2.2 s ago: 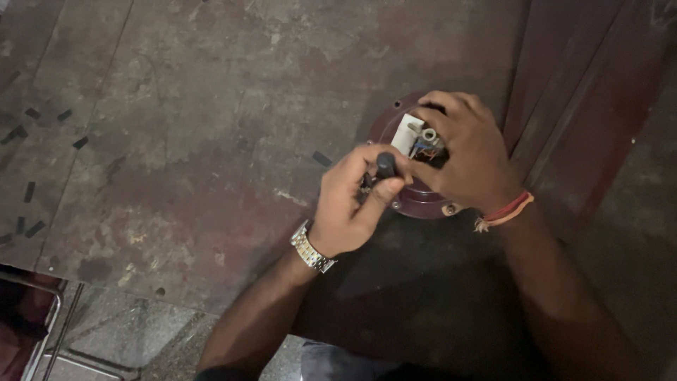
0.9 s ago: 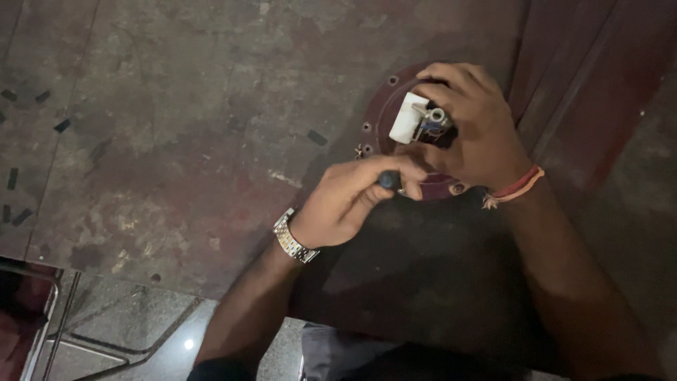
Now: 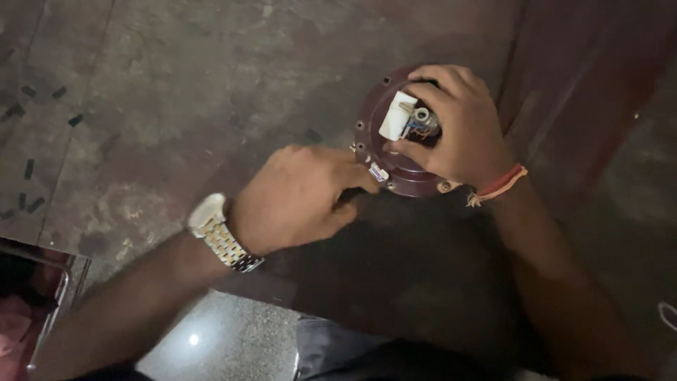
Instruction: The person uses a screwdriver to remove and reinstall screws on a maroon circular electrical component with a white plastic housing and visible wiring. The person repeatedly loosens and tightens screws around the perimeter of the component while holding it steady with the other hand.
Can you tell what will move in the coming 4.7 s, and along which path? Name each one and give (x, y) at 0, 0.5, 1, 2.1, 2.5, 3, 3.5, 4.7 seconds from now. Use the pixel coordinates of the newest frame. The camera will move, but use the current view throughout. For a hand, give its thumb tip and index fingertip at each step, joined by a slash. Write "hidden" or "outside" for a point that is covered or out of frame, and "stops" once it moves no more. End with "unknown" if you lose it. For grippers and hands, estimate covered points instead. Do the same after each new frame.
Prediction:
left hand: (351, 206)/(368, 189) (347, 216)/(341, 218) (349, 223)/(349, 219) (362, 204)/(362, 197) (345, 202)/(341, 197) (341, 208)/(354, 185) (335, 203)/(323, 194) (349, 214)/(345, 215)
right hand: (391, 148)/(406, 91) (383, 148)/(399, 92) (385, 145)/(402, 92) (370, 146)/(408, 101) (379, 135)/(410, 87) (381, 134)/(414, 87) (377, 137)/(413, 88) (372, 138)/(410, 86)

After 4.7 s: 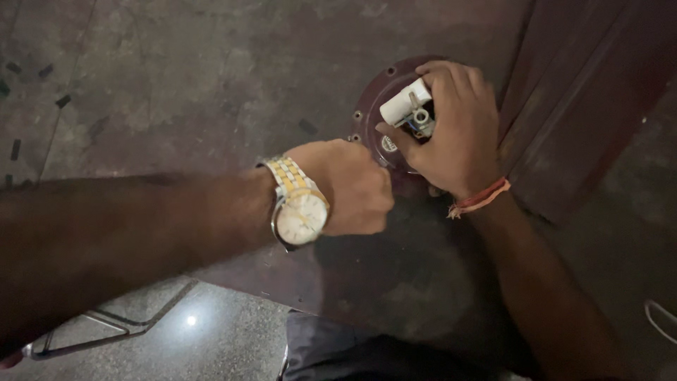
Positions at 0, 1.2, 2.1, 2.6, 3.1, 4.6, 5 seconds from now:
maroon fan motor with white capacitor: (417, 124) (419, 121) (420, 124) (417, 131) (413, 126) (405, 129) (403, 125)
left hand: (348, 204)/(345, 205) (369, 204)/(367, 206) (366, 186)/(362, 184) (365, 197)/(366, 192) (387, 186)/(391, 174) (330, 165)/(356, 198) (357, 174)/(344, 200)
right hand: (377, 128)/(420, 75) (377, 117)/(424, 74) (382, 119)/(422, 76) (382, 136)/(441, 42) (363, 195)/(390, 149) (382, 142)/(375, 89) (373, 142)/(383, 99)

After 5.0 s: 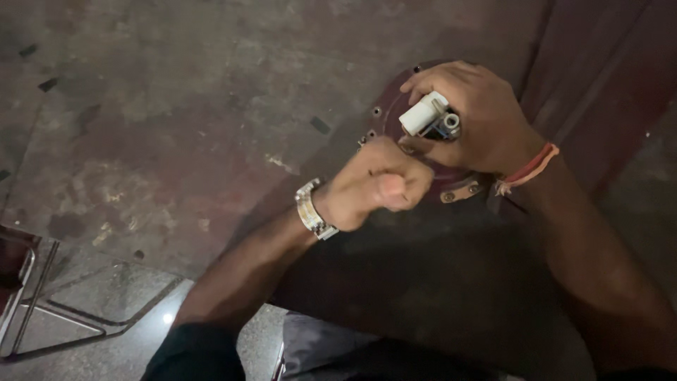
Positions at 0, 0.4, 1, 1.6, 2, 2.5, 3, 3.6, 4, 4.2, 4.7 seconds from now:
maroon fan motor with white capacitor: (436, 127) (435, 129) (443, 136) (443, 137) (445, 139) (448, 135) (445, 134) (445, 137) (449, 126) stops
black-handled screwdriver: (392, 167) (393, 158) (394, 146) (366, 146) (387, 157) (377, 165) (384, 176) (418, 179) (417, 178) (405, 171) (411, 169)
left hand: (406, 177)/(380, 203) (355, 120)/(376, 160) (394, 151)/(411, 157) (385, 152)/(382, 144) (404, 172)/(398, 150) (391, 177)/(387, 158) (405, 186)/(374, 165) (422, 191)/(401, 174) (418, 192)/(396, 177) (417, 186)/(392, 175) (407, 183)/(412, 151)
right hand: (404, 144)/(418, 100) (404, 124)/(427, 91) (410, 127)/(435, 97) (411, 126)/(438, 99) (412, 126)/(438, 98) (418, 127)/(446, 97) (413, 131)/(441, 98) (427, 155)/(428, 97) (452, 178)/(454, 69) (424, 221)/(435, 134) (413, 178)/(406, 149)

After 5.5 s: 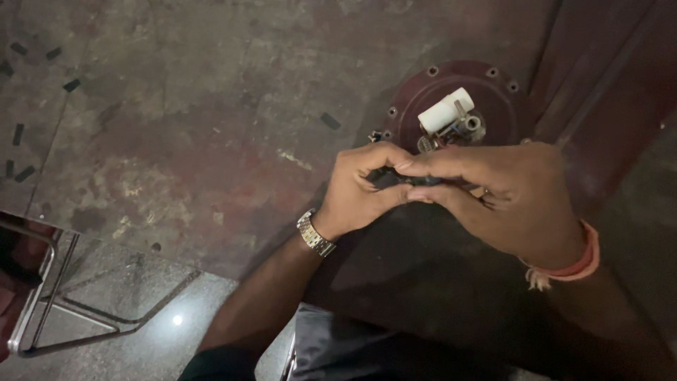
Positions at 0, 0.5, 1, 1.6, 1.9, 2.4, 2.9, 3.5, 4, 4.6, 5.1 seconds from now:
black-handled screwdriver: (422, 180) (419, 176) (426, 176) (421, 177) (424, 163) (421, 179) (419, 170) (420, 182) (426, 180) (483, 152) (529, 94)
left hand: (415, 187)/(411, 165) (413, 193)/(411, 170) (414, 194)/(414, 161) (418, 193)/(411, 162) (414, 183)/(419, 160) (421, 192)/(418, 164) (417, 190)/(410, 166) (421, 201)/(417, 168) (420, 197)/(422, 169) (411, 195)/(407, 162) (405, 197)/(411, 185)
right hand: (419, 187)/(411, 159) (427, 192)/(401, 143) (432, 181)/(406, 152) (421, 181)/(410, 158) (439, 164)/(405, 121) (424, 179)/(415, 159) (429, 195)/(412, 158) (432, 192)/(407, 161) (435, 187)/(415, 165) (482, 160)/(468, 123) (510, 79)/(516, 39)

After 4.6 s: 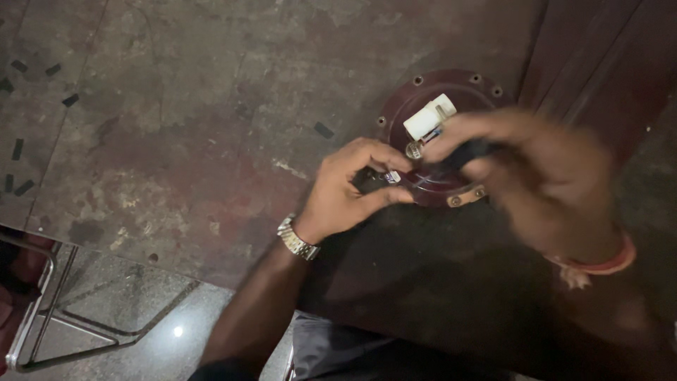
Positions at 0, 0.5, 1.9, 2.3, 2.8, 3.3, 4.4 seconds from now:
black-handled screwdriver: (469, 155) (515, 99) (494, 105) (495, 103) (495, 103) (496, 102) (420, 185)
left hand: (404, 198)/(399, 166) (399, 201)/(404, 189) (413, 204)/(408, 190) (413, 204)/(408, 191) (414, 203)/(411, 192) (352, 150)/(343, 144) (420, 217)/(415, 198)
right hand: (468, 163)/(454, 127) (497, 85)/(500, 46) (479, 93)/(475, 61) (480, 93)/(475, 63) (480, 93)/(473, 64) (480, 95)/(474, 67) (405, 174)/(399, 143)

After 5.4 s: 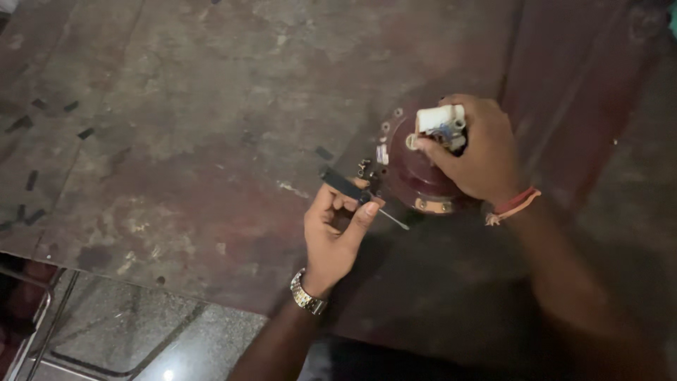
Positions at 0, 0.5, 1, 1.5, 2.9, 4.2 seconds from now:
black-handled screwdriver: (358, 193) (381, 158) (376, 170) (371, 170) (393, 187) (398, 205)
left hand: (372, 204)/(365, 188) (396, 166)/(399, 154) (384, 174)/(393, 148) (386, 178)/(395, 148) (402, 196)/(417, 151) (402, 205)/(405, 197)
right hand: (417, 142)/(442, 102) (411, 143)/(438, 107) (426, 131)/(453, 106) (415, 141)/(442, 108) (403, 143)/(439, 114) (401, 143)/(437, 117)

